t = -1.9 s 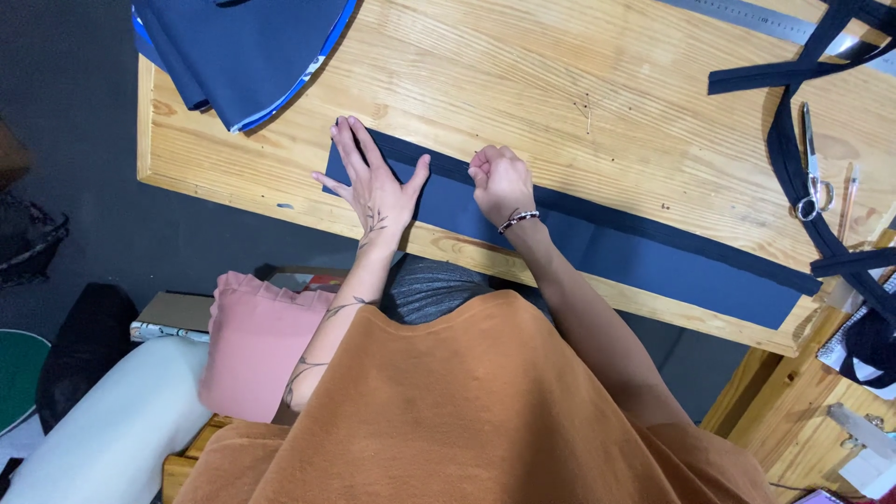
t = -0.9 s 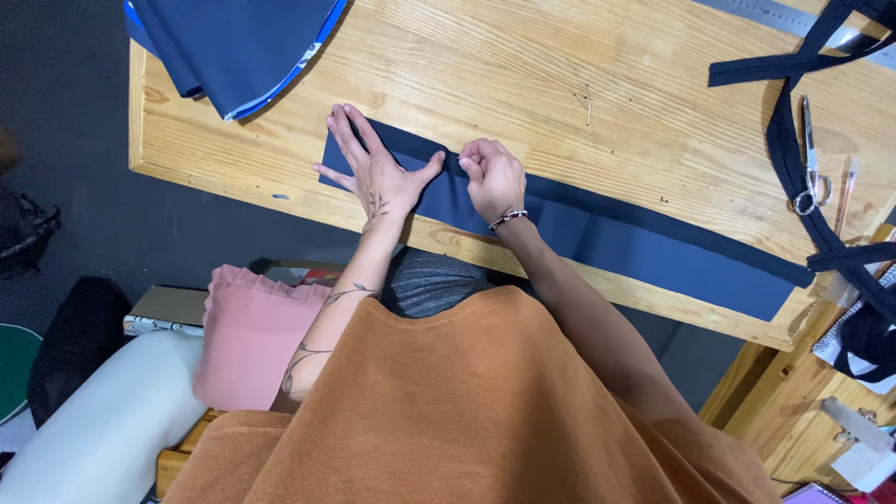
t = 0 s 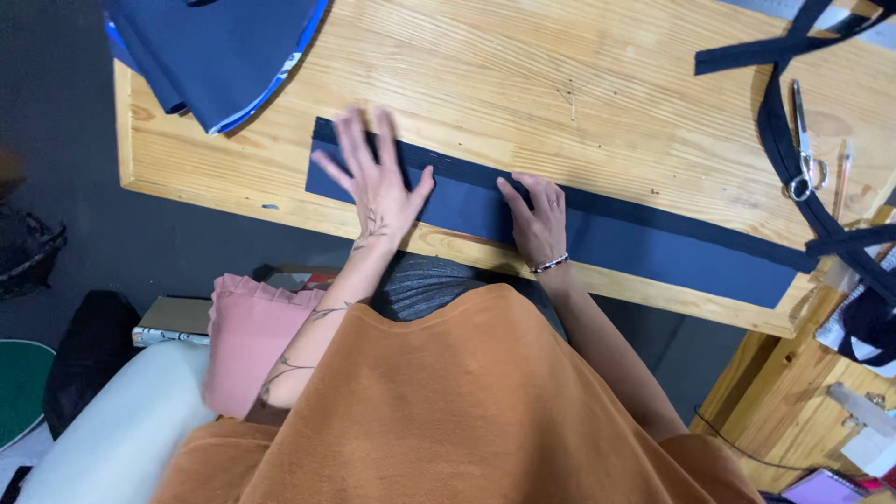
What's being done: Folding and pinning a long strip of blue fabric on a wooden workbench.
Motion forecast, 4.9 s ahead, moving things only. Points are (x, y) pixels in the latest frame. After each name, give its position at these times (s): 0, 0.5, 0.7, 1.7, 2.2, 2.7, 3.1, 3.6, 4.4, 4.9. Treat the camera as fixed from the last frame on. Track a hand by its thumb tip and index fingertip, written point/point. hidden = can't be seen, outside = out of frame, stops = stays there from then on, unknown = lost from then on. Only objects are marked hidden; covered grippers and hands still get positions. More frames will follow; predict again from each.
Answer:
sewing pin: (573, 105) (573, 105) (573, 105) (565, 199) (567, 203) (570, 199) hidden hidden (559, 192) hidden
left hand: (428, 168)/(384, 111) (521, 225)/(522, 185) (546, 242)/(539, 191) (519, 173)/(458, 149) (548, 186)/(463, 149) (533, 181)/(461, 149) (500, 179)/(456, 149) (540, 198)/(517, 157) (551, 223)/(563, 203) (533, 232)/(556, 208)
right hand: (514, 195)/(497, 181) (549, 185)/(550, 178) (563, 123)/(583, 105) (572, 197)/(569, 197) (569, 203)/(568, 200) (570, 202)/(570, 197) (570, 201)/(570, 197) (563, 199)/(562, 195) (557, 192)/(558, 191) (543, 202)/(563, 183)

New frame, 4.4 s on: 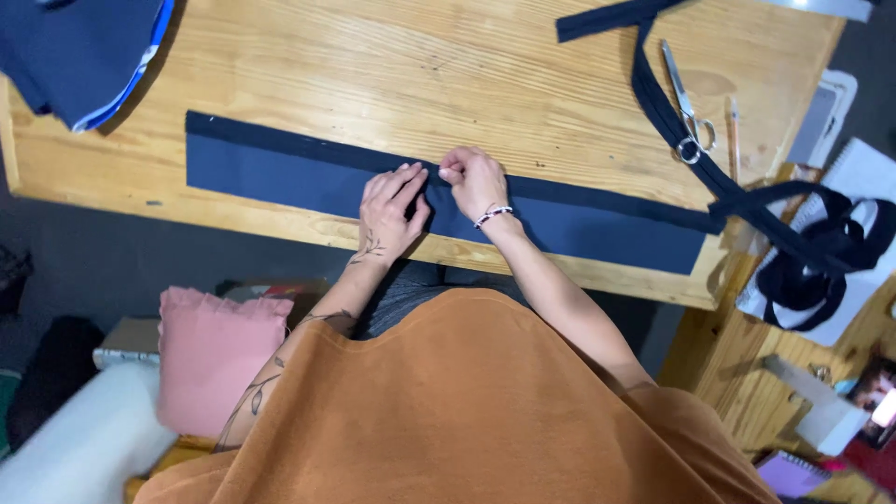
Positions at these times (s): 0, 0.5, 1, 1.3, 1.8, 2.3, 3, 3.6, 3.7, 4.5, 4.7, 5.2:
long blue fabric strip: (444, 204) (444, 204) (444, 204) (444, 204) (444, 204) (444, 204) (393, 201) (385, 193) stops
cut length of dark zipper tape: (445, 175) (445, 175) (445, 175) (445, 175) (445, 175) (445, 175) (396, 171) stops
sewing pin: (438, 167) hidden hidden hidden hidden hidden hidden (369, 160) stops
sewing pin: hidden hidden hidden hidden hidden (430, 71) (498, 110) hidden hidden hidden hidden (508, 174)
left hand: (422, 196)/(428, 173) (413, 208)/(429, 181) (414, 215)/(434, 184) (426, 218)/(440, 179) (430, 216)/(448, 177) (430, 215)/(435, 171) (404, 214)/(399, 170) (469, 214)/(470, 178) (469, 214)/(470, 182) (468, 225)/(488, 191) (476, 221)/(499, 186) (474, 221)/(499, 185)
right hand: (441, 169)/(442, 168) (421, 178)/(446, 159) (428, 175)/(447, 159) (432, 173)/(434, 168) (470, 172)/(466, 161) (432, 91)/(434, 75) (501, 111)/(502, 108) (493, 196)/(486, 193) (493, 195)/(486, 194) (512, 193)/(504, 190) (517, 190)/(510, 188) (520, 179)/(512, 173)

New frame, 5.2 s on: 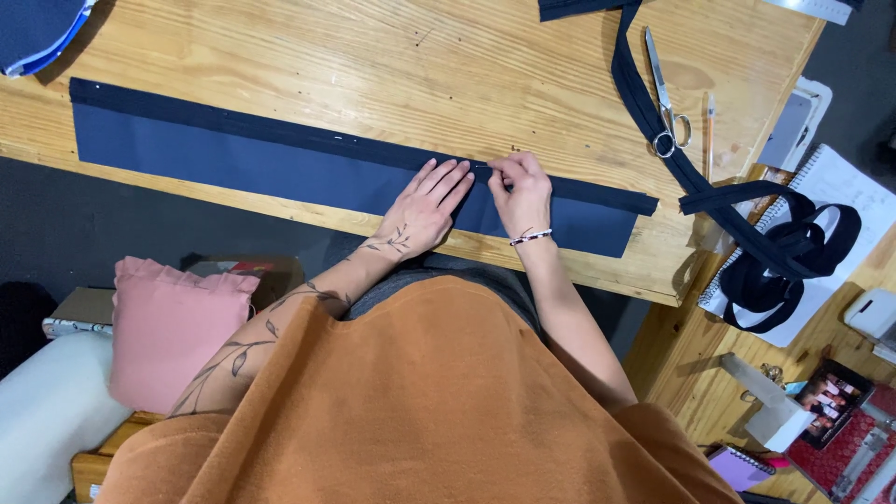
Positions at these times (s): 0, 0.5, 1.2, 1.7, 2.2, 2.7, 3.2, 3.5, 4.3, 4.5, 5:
long blue fabric strip: (356, 172) (356, 172) (356, 172) (356, 172) (356, 172) (356, 172) (359, 174) (355, 175) (288, 176) (270, 170) (289, 175)
cut length of dark zipper tape: (367, 147) (367, 147) (367, 147) (367, 147) (367, 147) (367, 147) (373, 153) (370, 153) (298, 147) (281, 141) (302, 144)
sewing pin: (484, 164) (479, 163) (480, 170) (479, 170) (478, 165) (477, 166) (477, 172) (475, 172) (378, 149) stops
sewing pin: (423, 36) (423, 36) (423, 36) (423, 36) (423, 36) (423, 36) (423, 36) (423, 36) (423, 36) (474, 88) hidden
left hand: (447, 210)/(474, 175) (449, 211)/(475, 175) (401, 202)/(391, 153) (402, 202)/(379, 147) (462, 169)/(456, 145) (459, 163)/(465, 158) (456, 164)/(469, 169) (455, 164)/(470, 167) (258, 156)/(247, 125) (236, 154)/(239, 118) (460, 203)/(469, 169)
right hand: (497, 170)/(488, 163) (482, 166)/(481, 154) (484, 175)/(482, 169) (484, 175)/(483, 170) (483, 175)/(482, 169) (482, 171)/(482, 165) (484, 175)/(481, 170) (476, 179)/(499, 153) (429, 79)/(425, 69) (476, 95)/(471, 89) (570, 161)/(572, 155)

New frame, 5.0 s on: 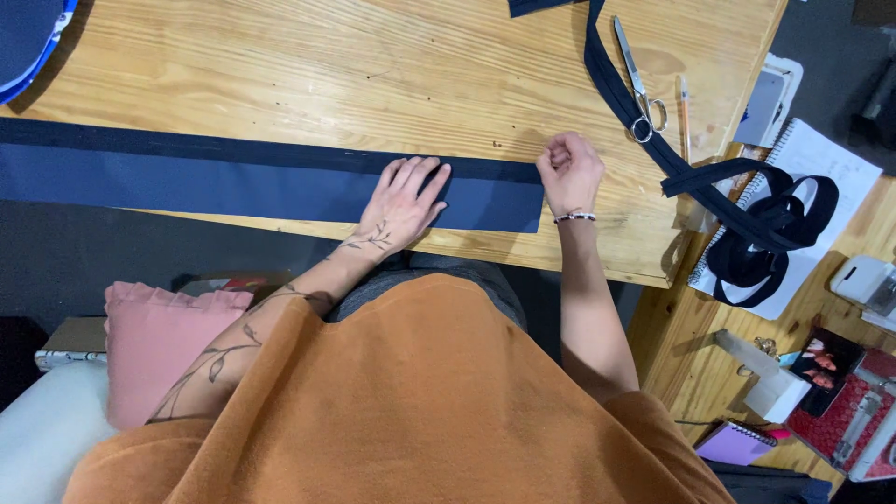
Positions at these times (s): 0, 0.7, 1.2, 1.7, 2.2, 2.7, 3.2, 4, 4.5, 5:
sewing pin: hidden hidden hidden hidden hidden hidden (511, 158) (507, 159) (498, 158) (492, 160)
left hand: (442, 202)/(449, 168) (441, 214)/(448, 177) (414, 214)/(402, 159) (425, 214)/(411, 154) (471, 215)/(474, 166) (479, 209)/(491, 167) (479, 210)/(490, 169) (475, 215)/(483, 177) (473, 219)/(482, 179) (471, 222)/(486, 180)
right hand: (547, 152)/(549, 146) (475, 191)/(469, 188) (477, 193)/(477, 190) (486, 192)/(488, 190) (496, 193)/(497, 192) (520, 164)/(520, 161) (504, 173)/(505, 167) (503, 172)/(501, 167) (500, 169)/(497, 165) (493, 170)/(513, 148)

